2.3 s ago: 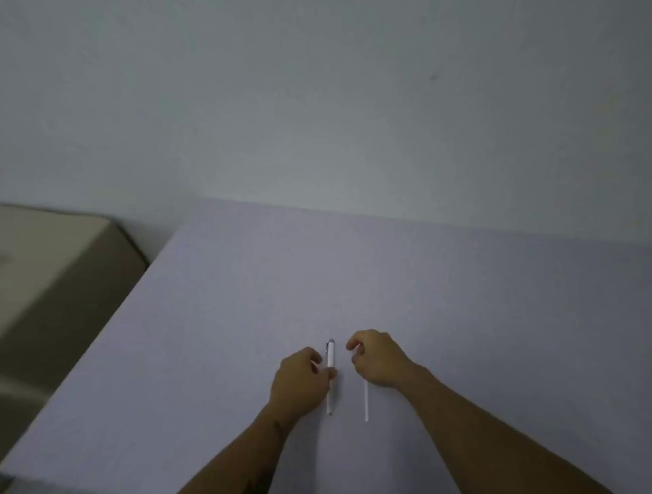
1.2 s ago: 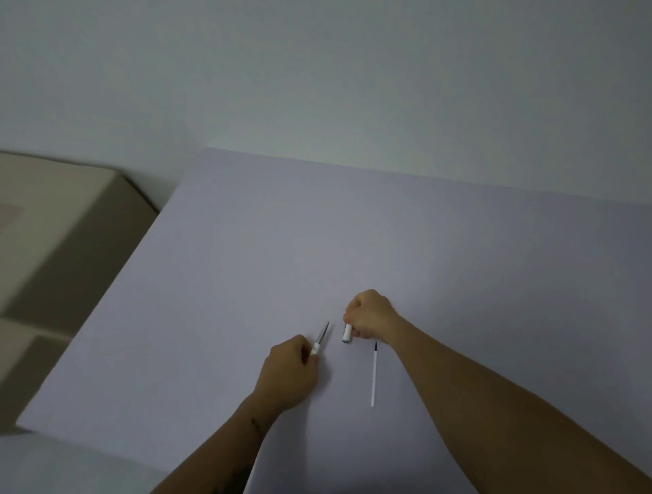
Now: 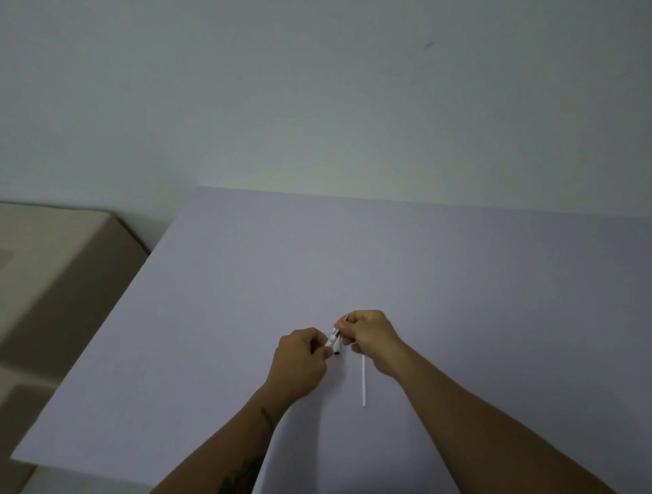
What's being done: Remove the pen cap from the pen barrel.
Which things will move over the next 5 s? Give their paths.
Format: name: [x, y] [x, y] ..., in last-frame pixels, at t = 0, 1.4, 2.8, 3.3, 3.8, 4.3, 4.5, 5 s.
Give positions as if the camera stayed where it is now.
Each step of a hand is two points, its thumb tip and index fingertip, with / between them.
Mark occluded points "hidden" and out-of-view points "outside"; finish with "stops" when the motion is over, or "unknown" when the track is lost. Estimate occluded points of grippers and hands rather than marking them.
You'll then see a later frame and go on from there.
white pen barrel: [327, 348] [317, 362] [307, 364] [305, 370] [300, 372] stops
silver pen tip section: [336, 334] [332, 324] [326, 330] [323, 335] [319, 338] stops
left hand: [326, 348]/[329, 352] [321, 344]/[324, 350] [314, 351]/[315, 355] [311, 356]/[314, 359] [306, 358]/[307, 362] stops
right hand: [340, 326]/[335, 331] [337, 324]/[322, 326] [322, 329]/[320, 335] [319, 333]/[315, 337] [314, 336]/[313, 338] [317, 334]/[315, 338] [322, 337]/[313, 337] [317, 341]/[312, 335]

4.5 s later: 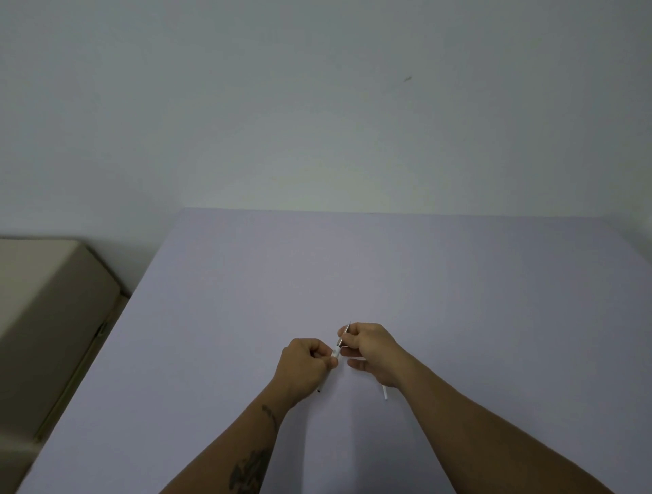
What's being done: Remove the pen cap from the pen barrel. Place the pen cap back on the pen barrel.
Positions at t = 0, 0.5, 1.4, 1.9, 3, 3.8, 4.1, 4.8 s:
white pen barrel: [328, 371] [326, 372] [328, 356] [323, 362] [347, 360] [342, 368] [336, 370] [336, 366]
silver pen tip section: [343, 336] [342, 337] [363, 311] [360, 339] [360, 347] stops
white ink refill: [385, 391] [385, 391] [385, 391] [385, 391] [385, 391] [382, 369] [377, 364] [353, 331]
clear ink refill with dark tip: hidden hidden [338, 338] [331, 341] [396, 352] hidden hidden hidden
left hand: [333, 358]/[334, 361] [330, 361]/[332, 364] [328, 355]/[332, 358] [322, 360]/[325, 366] [345, 361]/[347, 369] [339, 375]/[344, 375] [334, 376]/[337, 376] [331, 369]/[341, 368]
right hand: [344, 336]/[336, 337] [340, 341]/[334, 336] [362, 314]/[358, 320] [361, 337]/[368, 344] [393, 350]/[398, 363] [379, 362]/[389, 363] [380, 373]/[382, 368] [356, 332]/[355, 341]

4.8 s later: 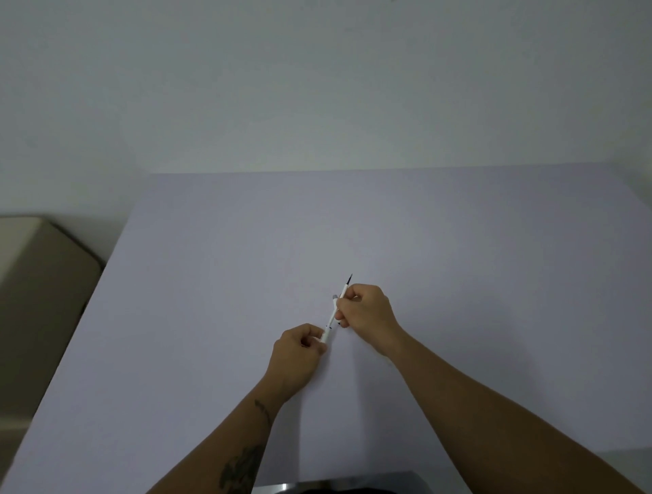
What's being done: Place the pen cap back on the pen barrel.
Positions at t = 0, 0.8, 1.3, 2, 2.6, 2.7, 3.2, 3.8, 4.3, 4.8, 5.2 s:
white pen barrel: [324, 338] [318, 338] [308, 344] [312, 335] [314, 329] [316, 330] [319, 331] [325, 334] [328, 336] [324, 350] [322, 348]
silver pen tip section: [349, 315] [349, 315] [349, 314] [336, 300] [331, 320] [332, 321] [339, 316] [340, 312] [342, 316] [336, 313] [333, 311]
white ink refill: [340, 301] [325, 319] [316, 324] [322, 318] hidden hidden hidden hidden hidden hidden hidden
left hand: [319, 341]/[329, 340] [315, 340]/[323, 338] [305, 347]/[312, 346] [304, 338]/[315, 336] [304, 330]/[316, 326] [305, 330]/[316, 326] [309, 333]/[320, 330] [321, 336]/[330, 336] [327, 343]/[331, 340] [330, 344]/[329, 343] [329, 344]/[326, 343]
right hand: [343, 303]/[342, 312] [359, 316]/[358, 305] [352, 322]/[356, 308] [340, 302]/[332, 303] [333, 317]/[340, 326] [332, 314]/[342, 329] [342, 323]/[335, 318] [340, 314]/[330, 311] [331, 312]/[344, 323] [333, 315]/[331, 319] [327, 314]/[323, 319]

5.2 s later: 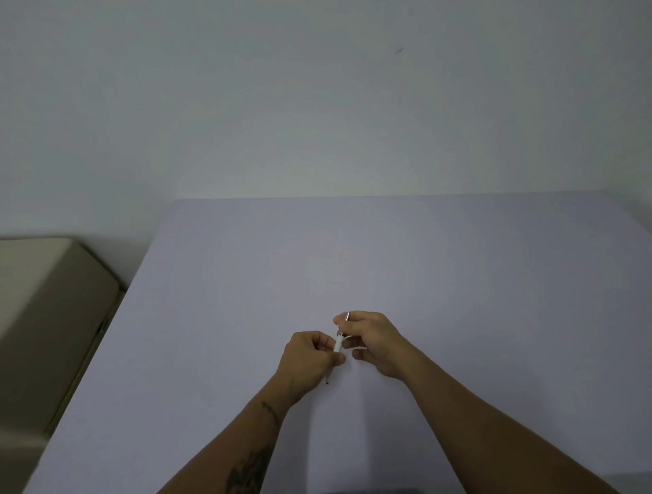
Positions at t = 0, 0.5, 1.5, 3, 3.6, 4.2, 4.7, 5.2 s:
white pen barrel: [334, 360] [332, 359] [333, 350] [330, 355] [328, 351] [323, 341] [316, 346] [317, 343]
white pen cap: [347, 319] [347, 319] [347, 319] [347, 319] [347, 319] [347, 319] [347, 313] [342, 302]
silver pen tip section: [344, 324] [344, 326] [347, 317] [344, 323] [343, 318] [333, 317] [320, 325] [323, 321]
left hand: [341, 356]/[338, 355] [337, 354]/[335, 353] [341, 346]/[339, 344] [337, 353]/[335, 350] [335, 347]/[334, 346] [327, 345]/[326, 344] [312, 349]/[320, 352] [312, 344]/[320, 345]
right hand: [339, 327]/[335, 331] [332, 325]/[342, 333] [346, 319]/[333, 318] [342, 323]/[336, 328] [343, 321]/[332, 322] [351, 320]/[345, 320] [346, 316]/[355, 318] [347, 313]/[341, 314]

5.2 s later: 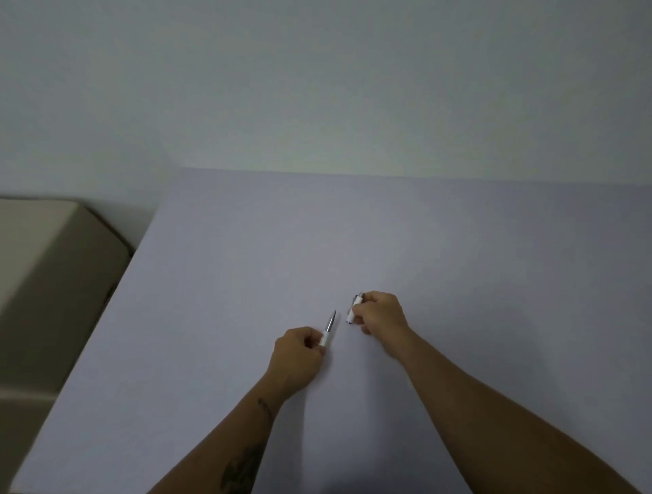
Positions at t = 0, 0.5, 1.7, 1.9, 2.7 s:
white pen barrel: [323, 343] [327, 347] [374, 357] [386, 367] [382, 368]
white pen cap: [354, 309] [362, 301] [381, 314] [382, 324] [378, 326]
left hand: [317, 346]/[326, 348] [322, 354]/[330, 352] [341, 362]/[329, 331] [337, 377]/[315, 317] [336, 377]/[314, 317]
right hand: [359, 314]/[352, 316] [363, 309]/[356, 304] [380, 332]/[377, 335] [383, 340]/[384, 340] [382, 335]/[394, 324]

